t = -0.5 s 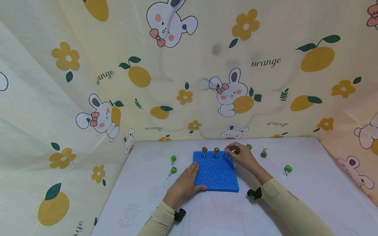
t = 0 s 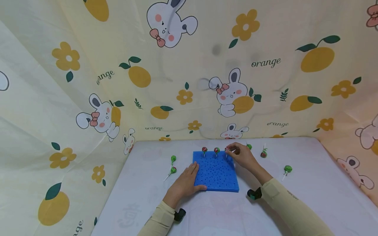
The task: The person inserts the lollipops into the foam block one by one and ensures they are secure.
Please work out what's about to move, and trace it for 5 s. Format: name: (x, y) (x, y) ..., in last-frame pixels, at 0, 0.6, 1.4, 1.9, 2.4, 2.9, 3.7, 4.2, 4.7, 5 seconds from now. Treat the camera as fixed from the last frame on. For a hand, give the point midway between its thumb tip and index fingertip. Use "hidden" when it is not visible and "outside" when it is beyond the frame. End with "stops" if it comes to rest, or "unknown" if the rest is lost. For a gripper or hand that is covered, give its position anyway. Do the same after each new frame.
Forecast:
right hand: (230, 150) (230, 150) (231, 151) (234, 153) (239, 155) (250, 154) (262, 153) (264, 154) (266, 156) (266, 157)

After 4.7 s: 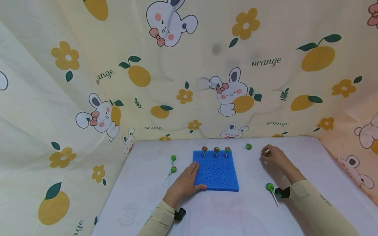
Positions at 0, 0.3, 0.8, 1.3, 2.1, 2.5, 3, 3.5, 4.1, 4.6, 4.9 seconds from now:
green and red wrapped lollipop: (264, 153) (265, 154) (265, 156) (262, 156) (257, 156) (252, 156) (245, 155) (239, 157) (234, 158) (232, 157) (231, 157)
right hand: (266, 155) (266, 157) (266, 159) (263, 159) (258, 157) (253, 157) (247, 155) (241, 157) (236, 157) stops

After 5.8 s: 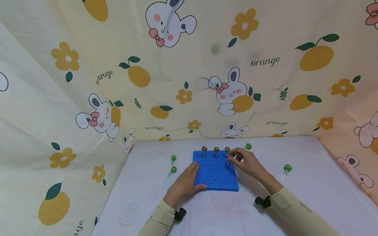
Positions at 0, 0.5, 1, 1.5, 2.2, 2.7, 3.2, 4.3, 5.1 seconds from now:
right hand: (232, 158) (231, 159) (231, 159) (231, 159) (233, 159) (240, 160) (249, 160) (282, 164) (294, 166)

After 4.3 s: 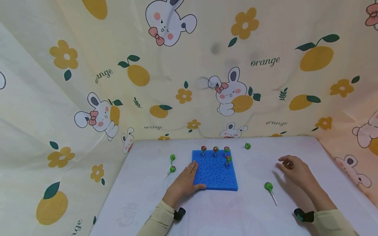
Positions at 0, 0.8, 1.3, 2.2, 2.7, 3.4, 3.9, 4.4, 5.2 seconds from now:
green and red wrapped lollipop: hidden (287, 168) (287, 168) (284, 167) (282, 162) (274, 161) (264, 157) (252, 160) (236, 161)
right hand: (281, 163) (293, 166) (290, 168) (286, 166) (283, 162) (275, 160) (265, 157) (252, 160) (239, 162)

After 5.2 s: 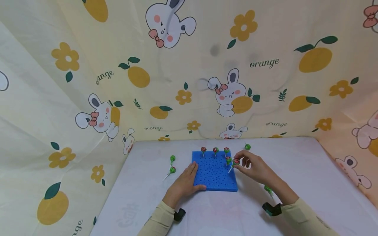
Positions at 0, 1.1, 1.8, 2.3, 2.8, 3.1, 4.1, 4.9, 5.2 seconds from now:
green and red wrapped lollipop: (236, 162) (225, 158) (221, 156) (219, 156) stops
right hand: (238, 163) (226, 159) (223, 158) (220, 157) stops

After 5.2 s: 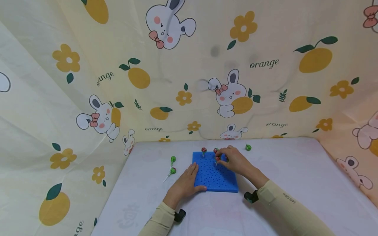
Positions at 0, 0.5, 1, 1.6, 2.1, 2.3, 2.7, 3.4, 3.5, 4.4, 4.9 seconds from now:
right hand: (220, 160) (220, 161) (220, 161) (221, 158) (228, 156) (231, 157) (239, 159) (254, 170) (257, 172) (266, 183) (267, 186)

